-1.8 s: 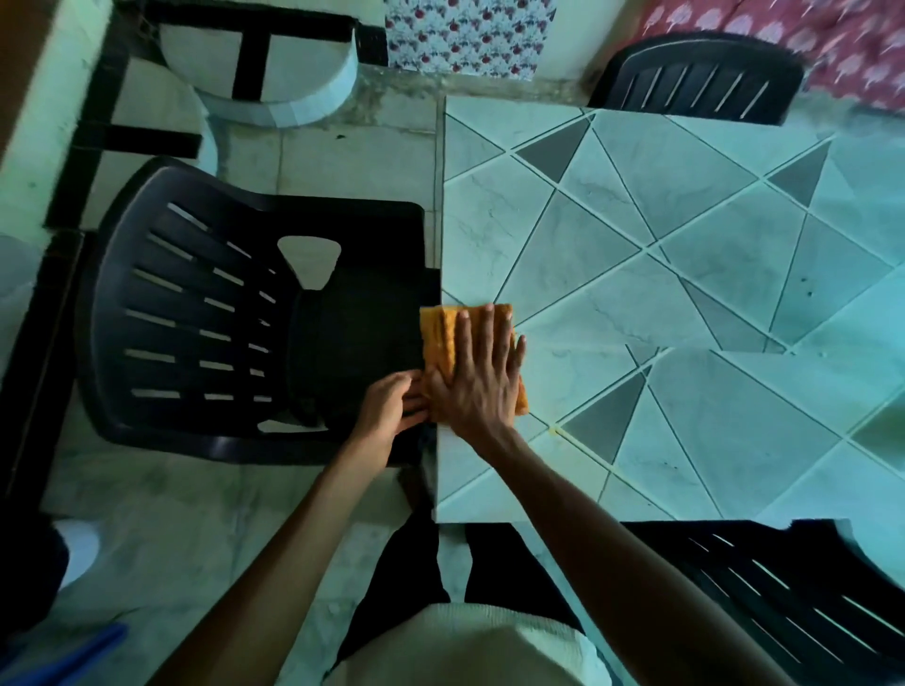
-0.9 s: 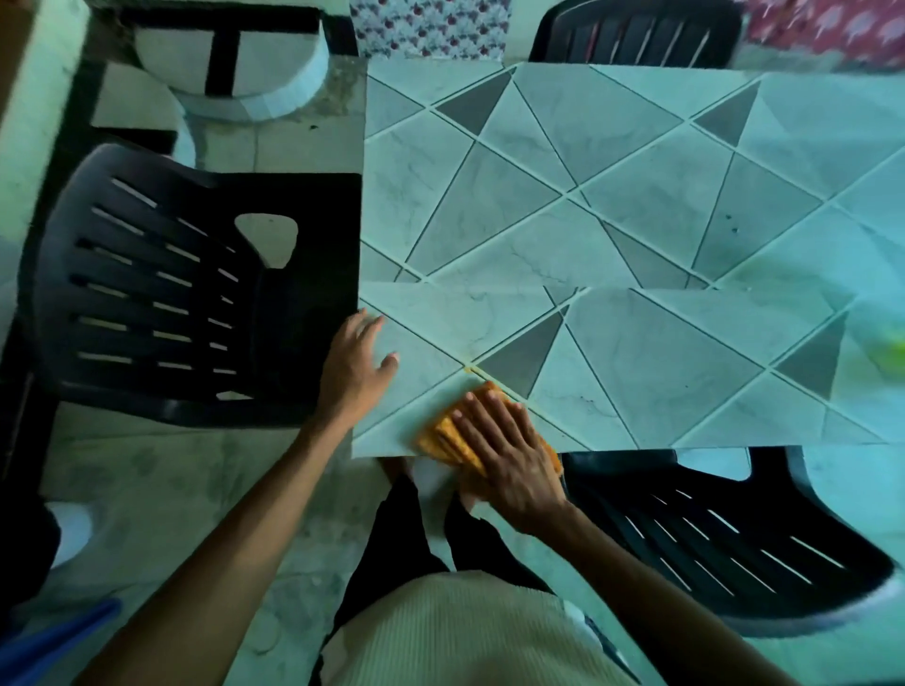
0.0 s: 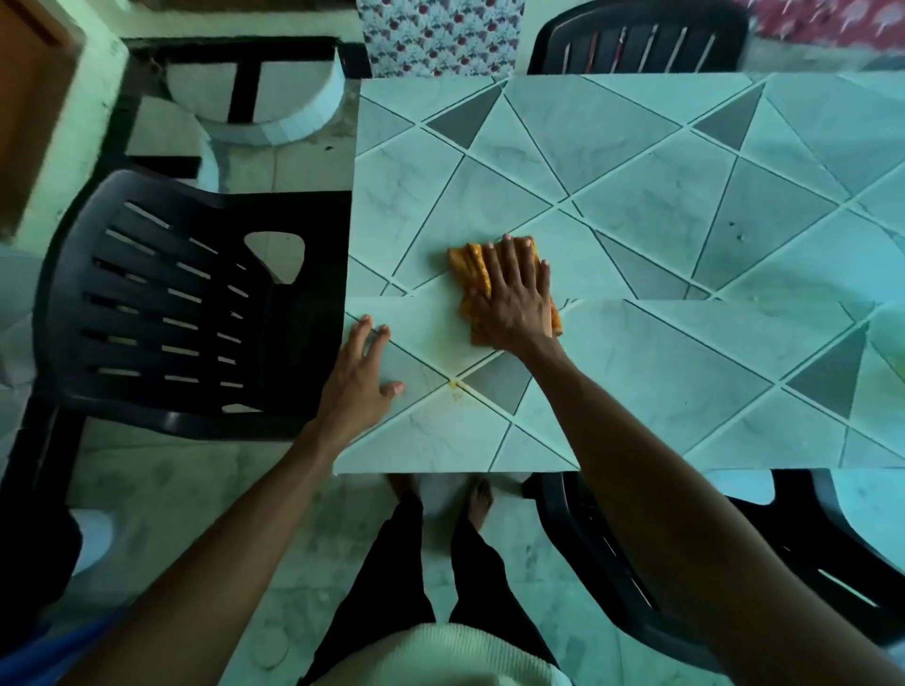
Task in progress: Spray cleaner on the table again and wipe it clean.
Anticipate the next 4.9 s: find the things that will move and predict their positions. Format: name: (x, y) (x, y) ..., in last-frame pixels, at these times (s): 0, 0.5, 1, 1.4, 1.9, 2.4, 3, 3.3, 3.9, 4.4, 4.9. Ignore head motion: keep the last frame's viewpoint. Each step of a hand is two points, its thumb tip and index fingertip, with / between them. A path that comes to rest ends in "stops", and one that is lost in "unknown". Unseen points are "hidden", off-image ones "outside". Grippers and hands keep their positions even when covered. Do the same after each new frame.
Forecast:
orange rag: (501, 287) (524, 407) (446, 264) (514, 393) (426, 338) (486, 346) (485, 367) (479, 385) (439, 282) (646, 392) (560, 399)
left hand: (400, 384)/(383, 327) (402, 383)/(382, 326) (401, 384)/(380, 325) (395, 388)/(374, 323) (395, 391)/(362, 320) (391, 396)/(372, 327) (395, 396)/(373, 328) (390, 383)/(379, 320) (388, 383)/(384, 317) (451, 392)/(462, 333) (485, 419)/(485, 368)
right hand: (472, 290)/(494, 254) (493, 402)/(532, 364) (416, 269)/(442, 231) (490, 399)/(499, 351) (405, 351)/(418, 305) (456, 344)/(492, 305) (454, 367)/(489, 326) (453, 400)/(469, 352) (408, 302)/(425, 254) (616, 384)/(656, 352) (526, 412)/(542, 358)

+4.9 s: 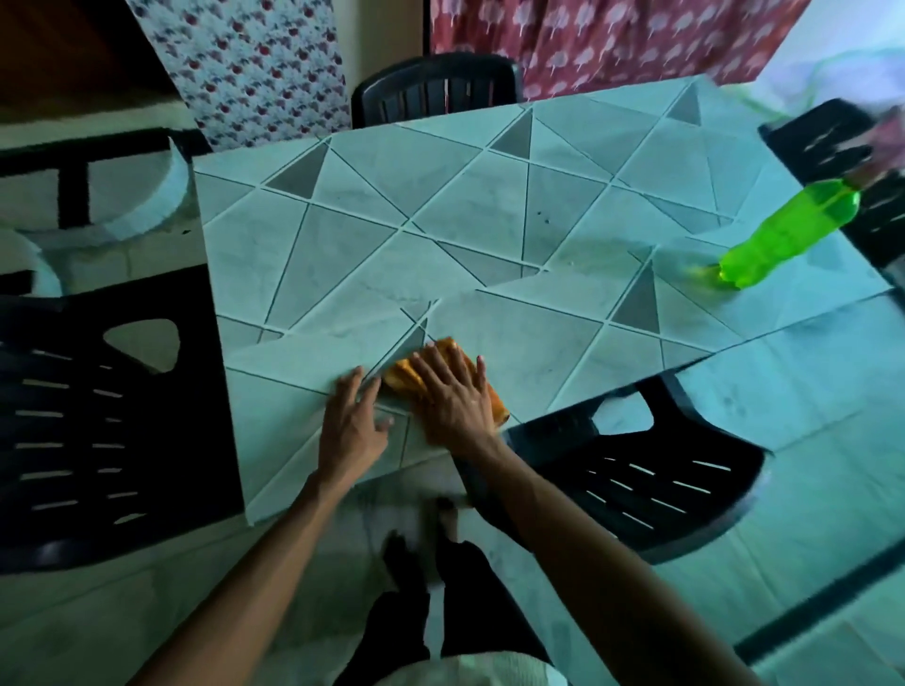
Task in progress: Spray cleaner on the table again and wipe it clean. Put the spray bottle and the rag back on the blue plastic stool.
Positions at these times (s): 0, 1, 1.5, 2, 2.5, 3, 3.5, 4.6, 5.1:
orange rag: (443, 385) (529, 396) (743, 350) outside outside (891, 233) (669, 498) outside outside
green spray bottle with pink trigger: (795, 226) (795, 226) (795, 226) (795, 226) (788, 219) (758, 249) (540, 611) outside outside
left hand: (385, 424)/(373, 380) (474, 438)/(459, 403) (632, 342)/(638, 335) outside/(837, 164) (904, 148)/(859, 116) (872, 167)/(847, 130) (606, 629)/(559, 655) unknown
right hand: (417, 405)/(418, 355) (526, 420)/(516, 377) (771, 317)/(743, 329) outside outside outside/(881, 228) (707, 477)/(640, 467) outside outside

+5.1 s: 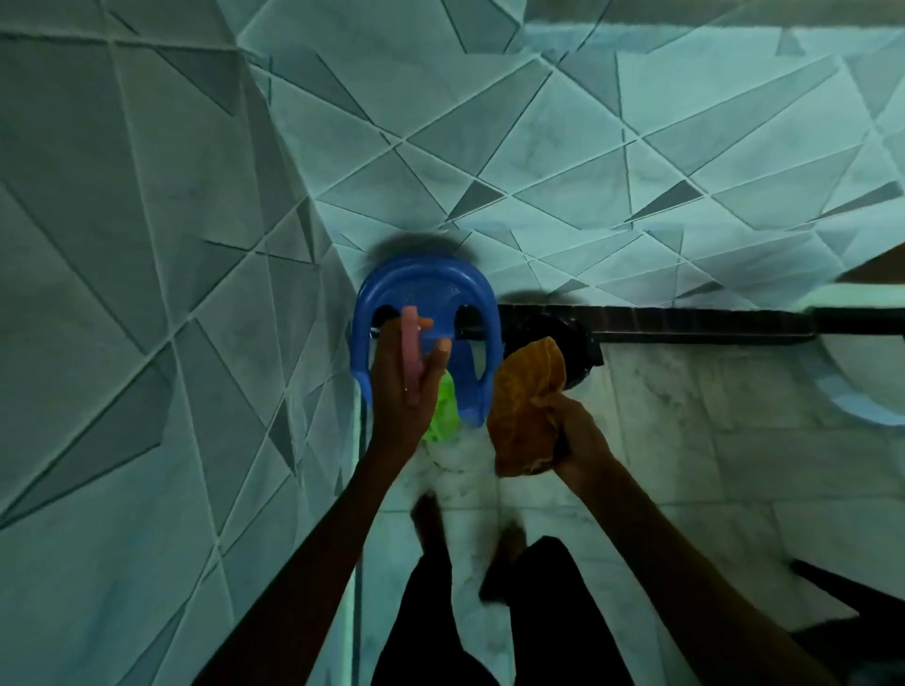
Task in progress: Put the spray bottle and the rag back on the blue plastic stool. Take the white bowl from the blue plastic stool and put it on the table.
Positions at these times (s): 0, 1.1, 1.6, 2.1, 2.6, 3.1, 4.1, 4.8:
orange rag: (526, 406) (449, 355) stops
green spray bottle with pink trigger: (428, 385) (413, 321) (415, 324) (421, 327) (421, 331) stops
white bowl: hidden (404, 376) (404, 376) (404, 376) (404, 376) (404, 376) (439, 368) outside
left hand: (444, 337)/(425, 326) (418, 300)/(409, 296) (429, 315)/(408, 295) (432, 322)/(413, 299) (429, 328)/(413, 307) (425, 339)/(406, 308) (414, 354)/(420, 349) outside
right hand: (531, 406)/(526, 393) (447, 351)/(449, 347) (457, 353)/(463, 349) (455, 354)/(465, 349) (456, 359)/(467, 350) (455, 358)/(455, 352) (464, 368)/(466, 359) outside

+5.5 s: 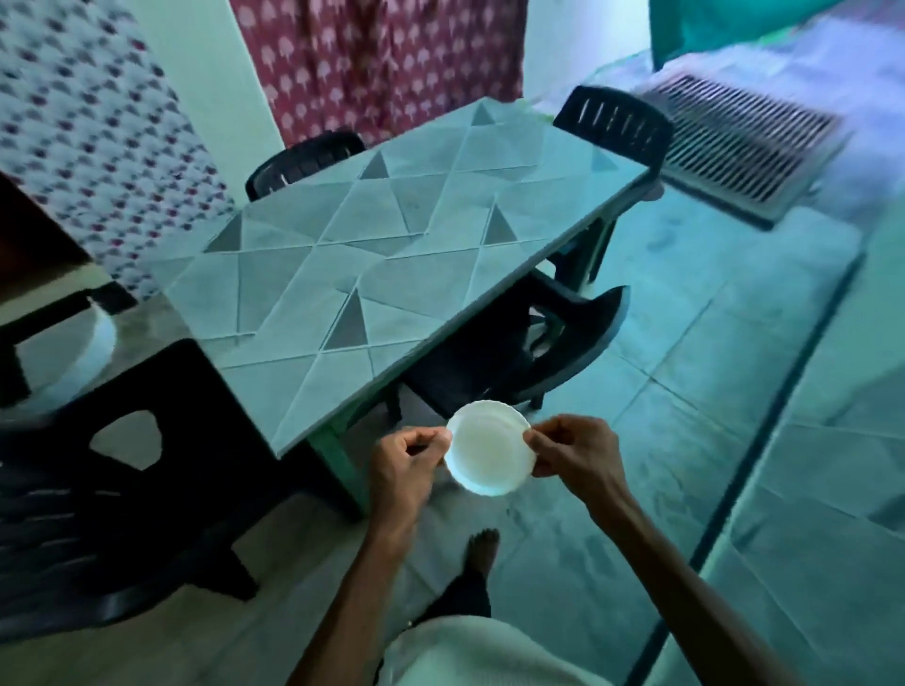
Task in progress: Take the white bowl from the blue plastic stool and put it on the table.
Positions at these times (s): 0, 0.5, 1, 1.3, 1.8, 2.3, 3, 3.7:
white bowl: (489, 447) (632, 266) (734, 189) (737, 145) (678, 122) (627, 134) (626, 137) (597, 125)
left hand: (447, 434)/(447, 434) (600, 255)/(596, 256) (702, 188)/(695, 191) (708, 147)/(700, 152) (662, 124)/(655, 130) (624, 145)/(618, 153) (632, 147)/(629, 153) (634, 148)/(633, 146)
right hand: (527, 434)/(528, 438) (665, 264)/(664, 267) (758, 184)/(757, 186) (754, 141)/(753, 143) (685, 124)/(684, 122) (623, 134)/(624, 124) (613, 135)/(609, 137) (596, 123)/(592, 120)

